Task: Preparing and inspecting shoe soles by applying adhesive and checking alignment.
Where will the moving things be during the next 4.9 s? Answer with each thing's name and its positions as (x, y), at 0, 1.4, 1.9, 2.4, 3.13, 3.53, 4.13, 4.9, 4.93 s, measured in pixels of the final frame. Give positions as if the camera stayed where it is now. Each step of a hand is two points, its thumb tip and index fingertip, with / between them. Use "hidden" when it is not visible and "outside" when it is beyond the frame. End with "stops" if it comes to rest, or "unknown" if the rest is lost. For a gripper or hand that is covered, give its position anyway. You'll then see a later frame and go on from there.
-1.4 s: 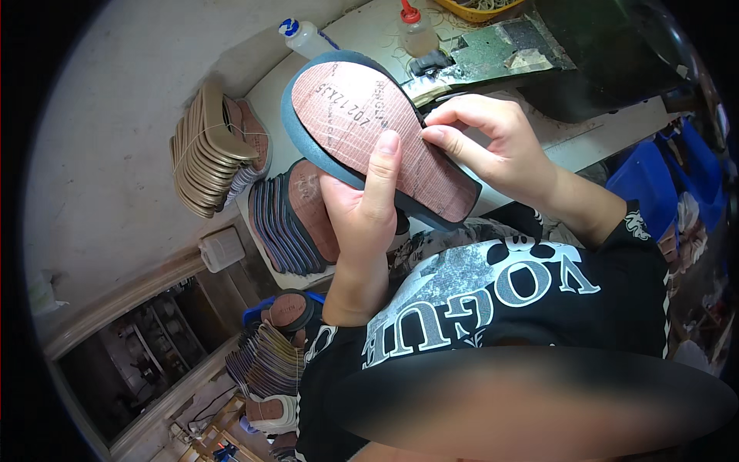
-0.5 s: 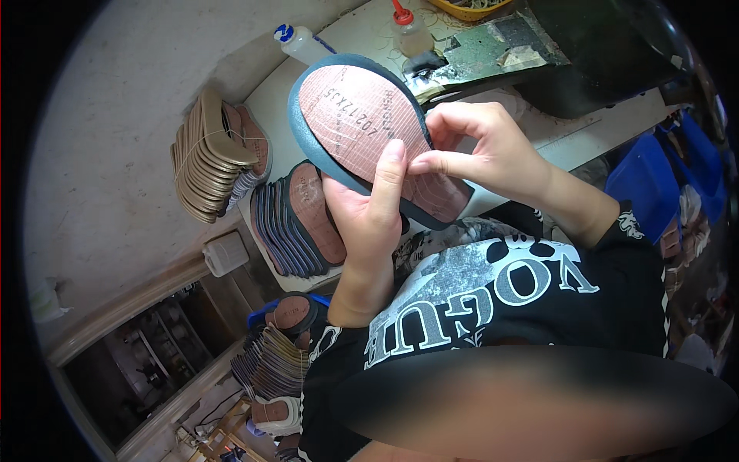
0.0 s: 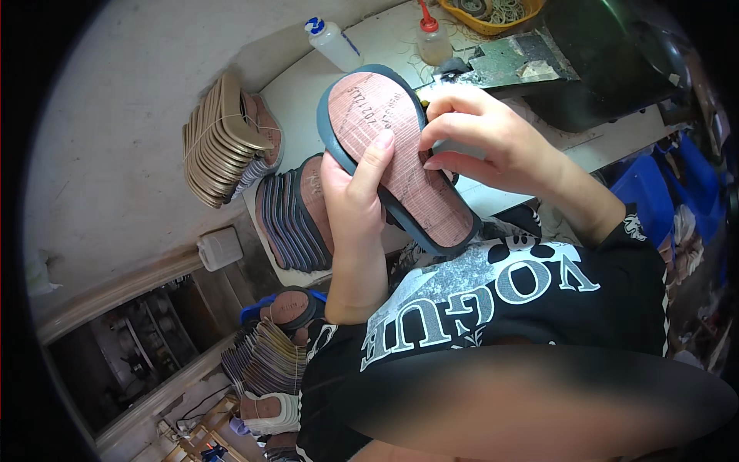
pink shoe insole with dark teal edging: (396, 159) (416, 157) (414, 136) (427, 146) (436, 134) (438, 122) (404, 140) (409, 160) (409, 159)
left hand: (383, 135)/(376, 109) (380, 136)/(394, 115) (402, 137)/(410, 126) (383, 106)/(386, 98) (396, 92)/(393, 92) (387, 79)/(386, 85) (358, 108)/(367, 94) (396, 143)/(392, 116) (399, 145)/(394, 116)
right hand: (440, 165)/(433, 146) (439, 106)/(425, 126) (437, 118)/(432, 133) (456, 172)/(449, 181) (486, 189)/(475, 197) (488, 166)/(474, 180) (460, 198)/(449, 203) (461, 158)/(460, 147) (460, 158)/(458, 147)

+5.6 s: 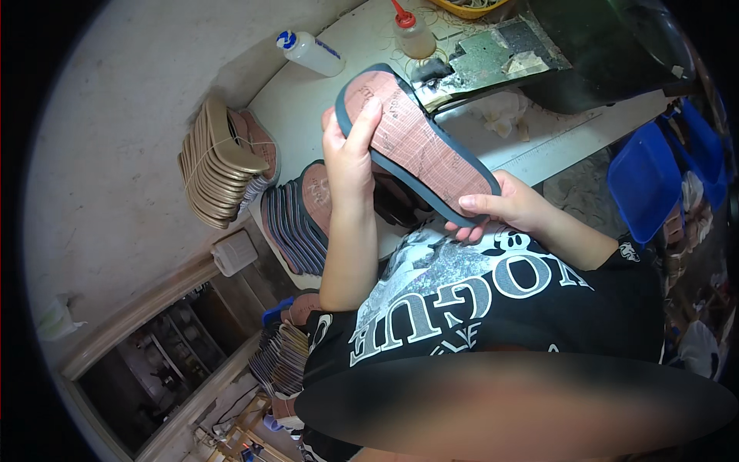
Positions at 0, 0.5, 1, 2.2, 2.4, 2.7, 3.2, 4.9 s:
pink shoe insole with dark teal edging: (416, 146) (426, 136) (424, 121) (365, 150) (362, 166) (356, 177) (349, 183) (410, 209)
left hand: (373, 105)/(370, 92) (391, 99)/(385, 87) (379, 83)/(377, 75) (384, 158)/(367, 124) (398, 176)/(367, 141) (397, 188)/(371, 162) (397, 190)/(375, 168) (408, 209)/(386, 172)
right hand: (464, 206)/(449, 211) (478, 193)/(466, 202) (478, 169)/(460, 181) (441, 173)/(439, 148) (441, 181)/(452, 173) (434, 188)/(439, 179) (418, 185)/(428, 176) (440, 209)/(437, 211)

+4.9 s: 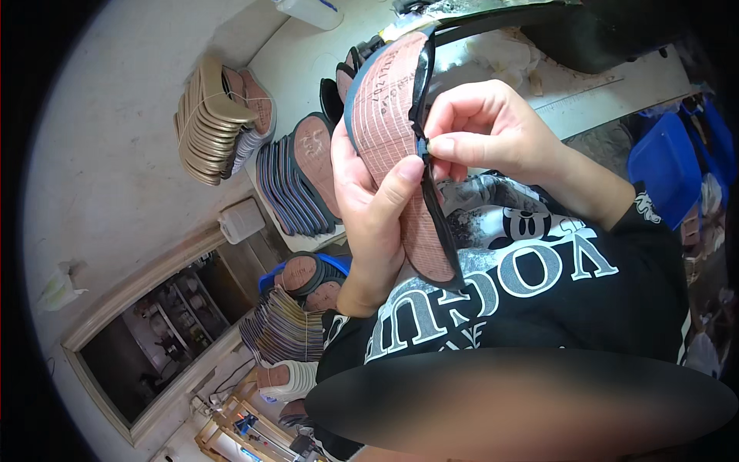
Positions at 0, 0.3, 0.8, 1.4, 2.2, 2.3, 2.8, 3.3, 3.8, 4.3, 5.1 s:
pink shoe insole with dark teal edging: (398, 150) (382, 142) (365, 161) (371, 175) (362, 181) (360, 183) (330, 175) (319, 153) (327, 158) (342, 169) (358, 170)
left hand: (394, 148)/(376, 112) (434, 175)/(326, 119) (393, 188)/(333, 133) (395, 181)/(330, 132) (372, 176)/(319, 123) (371, 180)/(317, 125) (348, 177)/(288, 132) (361, 168)/(288, 129) (318, 155)/(280, 135) (328, 158)/(294, 137) (358, 171)/(315, 134)
right hand: (435, 149)/(432, 153) (432, 170)/(444, 169) (426, 172)/(431, 171) (442, 180)/(431, 165) (426, 170)/(415, 164) (430, 170)/(414, 164) (416, 174)/(386, 161) (421, 204)/(397, 151) (422, 172)/(408, 148) (414, 153)/(414, 153) (410, 158)/(401, 144)

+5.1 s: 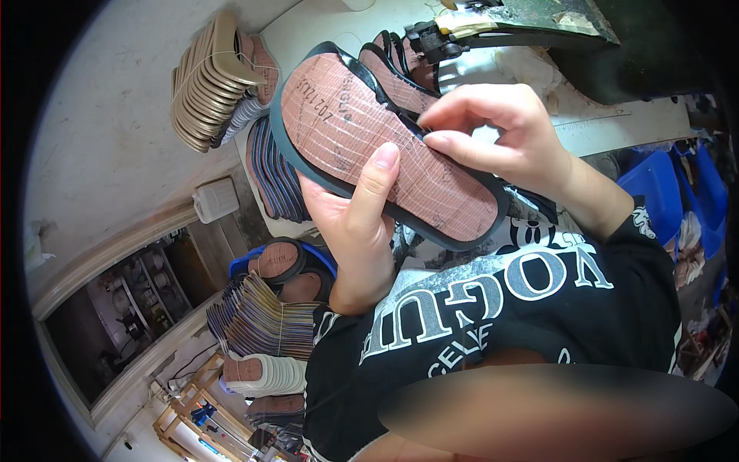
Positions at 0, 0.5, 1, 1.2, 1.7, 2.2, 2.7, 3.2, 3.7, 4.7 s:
pink shoe insole with dark teal edging: (381, 148) (372, 142) (372, 137) (373, 133) (381, 144) (373, 132) (375, 134) (373, 123) (368, 110) (424, 89)
left hand: (385, 147)/(339, 102) (394, 147)/(342, 98) (404, 147)/(347, 104) (411, 149)/(357, 105) (389, 146)/(358, 103) (411, 147)/(360, 99) (423, 150)/(367, 102) (429, 150)/(366, 97) (435, 155)/(385, 100) (385, 46)/(375, 33)
right hand: (438, 145)/(429, 128) (447, 139)/(436, 121) (454, 148)/(454, 136) (444, 139)/(455, 129) (431, 130)/(427, 116) (438, 137)/(437, 107) (440, 122)/(442, 113) (442, 120)/(448, 105) (450, 125)/(455, 119) (467, 157)/(447, 159)

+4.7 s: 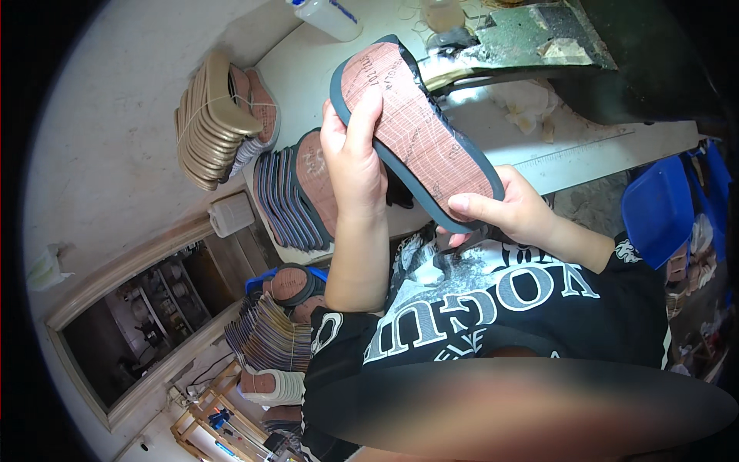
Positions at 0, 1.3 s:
left hand: (372, 95)/(363, 76) (363, 108)/(365, 84)
right hand: (456, 203)/(439, 202) (455, 224)/(442, 231)

